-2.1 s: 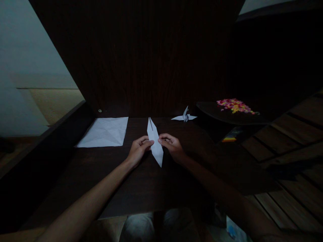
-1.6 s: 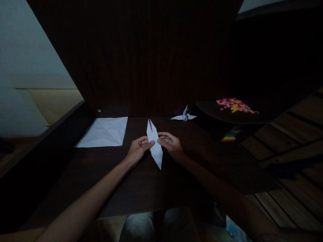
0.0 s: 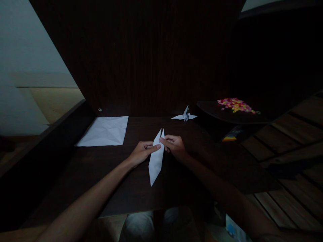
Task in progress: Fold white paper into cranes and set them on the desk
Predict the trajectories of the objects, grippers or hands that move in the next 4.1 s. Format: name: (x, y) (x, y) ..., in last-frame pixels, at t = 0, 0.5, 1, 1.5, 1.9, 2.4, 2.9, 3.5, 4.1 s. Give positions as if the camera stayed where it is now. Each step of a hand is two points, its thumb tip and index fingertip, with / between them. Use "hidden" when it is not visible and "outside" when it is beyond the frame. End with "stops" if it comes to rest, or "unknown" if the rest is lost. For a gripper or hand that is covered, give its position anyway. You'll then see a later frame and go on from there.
partly folded white paper crane: (157, 157) (155, 161) (154, 156) (156, 148) (155, 145) stops
left hand: (161, 148)/(163, 150) (162, 153)/(160, 155) (159, 147)/(158, 149) (156, 144)/(152, 137) (153, 142)/(152, 139) (153, 144)/(154, 137) (155, 145)/(154, 137) (155, 141)/(154, 139) (154, 146)/(156, 143)
right hand: (160, 139)/(162, 145) (162, 136)/(163, 143) (159, 140)/(160, 142) (159, 142)/(162, 141) (159, 142)/(159, 139) (162, 143)/(160, 138) (160, 142)/(159, 138) (159, 141)/(159, 139) (158, 145)/(156, 143)

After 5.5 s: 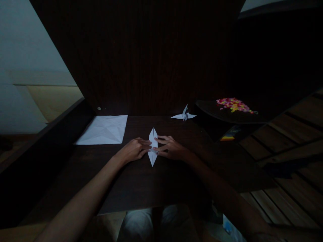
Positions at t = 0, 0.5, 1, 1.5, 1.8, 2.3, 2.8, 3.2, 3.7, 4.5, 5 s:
left hand: (150, 151)/(155, 150) (150, 151)/(154, 150) (153, 149)/(154, 145) (152, 145)/(150, 147) (151, 142)/(150, 139) (150, 142)/(148, 131) (151, 141)/(153, 140) (151, 143)/(153, 140) (152, 143)/(153, 137) (152, 142)/(152, 137) (151, 141)/(151, 140)
right hand: (158, 154)/(153, 150) (157, 152)/(152, 147) (156, 149)/(153, 147) (155, 145)/(157, 146) (155, 142)/(158, 144) (155, 141)/(157, 137) (154, 141)/(154, 138) (154, 141)/(154, 140) (156, 142)/(155, 137) (156, 142)/(156, 135) (156, 141)/(158, 132)

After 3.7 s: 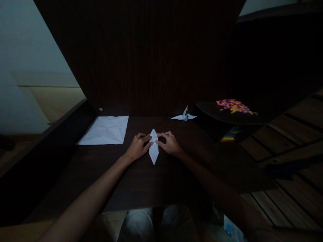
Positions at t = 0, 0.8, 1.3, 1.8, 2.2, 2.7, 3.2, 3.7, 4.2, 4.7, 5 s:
partly folded white paper crane: (154, 146) (154, 145) (154, 145) (156, 142) (157, 142) (155, 143) (157, 146) (159, 149) (156, 151) (159, 151) (156, 143)
left hand: (152, 143)/(154, 138) (153, 142)/(152, 137) (151, 141)/(152, 140) (152, 139)/(151, 139) (154, 140)/(149, 135) (153, 138)/(148, 134) (155, 139)/(153, 142) (155, 140)/(156, 137) (153, 138)/(156, 133) (153, 138)/(153, 140) (149, 134)/(146, 138)
right hand: (156, 142)/(156, 137) (157, 142)/(156, 136) (157, 142)/(158, 133) (158, 138)/(162, 130) (158, 138)/(161, 130) (158, 137)/(160, 134) (158, 137)/(159, 139) (159, 137)/(158, 139) (157, 140)/(154, 134) (156, 141)/(154, 135) (154, 146)/(155, 144)

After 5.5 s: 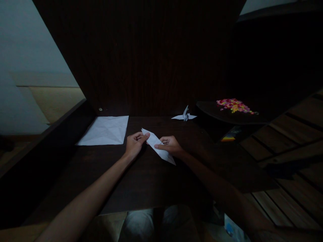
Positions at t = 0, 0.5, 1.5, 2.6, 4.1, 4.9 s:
partly folded white paper crane: (157, 146) (158, 146) (155, 140) (160, 130) (157, 133) (155, 137)
left hand: (150, 135)/(148, 140) (151, 135)/(148, 141) (143, 132)/(141, 129) (151, 134)/(147, 130) (153, 138)/(152, 136) (154, 138)/(151, 131)
right hand: (155, 149)/(157, 146) (155, 149)/(154, 150) (167, 128)/(154, 139) (161, 135)/(159, 137) (159, 140)/(159, 137) (160, 140)/(159, 139)

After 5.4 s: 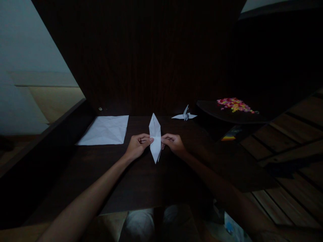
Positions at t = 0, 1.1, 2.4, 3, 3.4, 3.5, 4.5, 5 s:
partly folded white paper crane: (155, 138) (157, 138) (157, 136) (156, 132) (155, 134) (155, 134) (158, 144) (156, 148)
left hand: (155, 141)/(153, 141) (154, 139)/(154, 140) (155, 142)/(156, 139) (156, 141)/(153, 141) (155, 140)/(149, 134) (156, 140)/(152, 134) (158, 143)/(158, 144) (157, 143)/(159, 139)
right hand: (160, 140)/(161, 142) (160, 138)/(161, 141) (160, 143)/(158, 140) (159, 140)/(160, 143) (158, 140)/(164, 136) (158, 141)/(163, 133) (160, 139)/(161, 141) (159, 138)/(160, 142)

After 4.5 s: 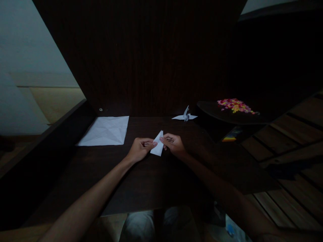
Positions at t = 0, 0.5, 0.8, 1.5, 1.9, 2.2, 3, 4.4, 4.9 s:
partly folded white paper crane: (158, 145) (157, 148) (156, 149) (156, 150) (156, 148) (154, 140) (154, 135) (151, 141) (154, 133)
left hand: (158, 144)/(159, 145) (157, 144)/(159, 140) (158, 143)/(158, 140) (158, 144)/(157, 142) (157, 143)/(156, 144) (153, 136)/(152, 136) (157, 141)/(154, 144) (151, 136)/(151, 139) (153, 140)/(148, 136)
right hand: (160, 139)/(161, 142) (159, 139)/(160, 143) (161, 138)/(160, 143) (161, 137)/(161, 139) (159, 139)/(160, 139) (157, 143)/(159, 145) (157, 142)/(160, 147) (156, 146)/(156, 147) (158, 141)/(157, 143)

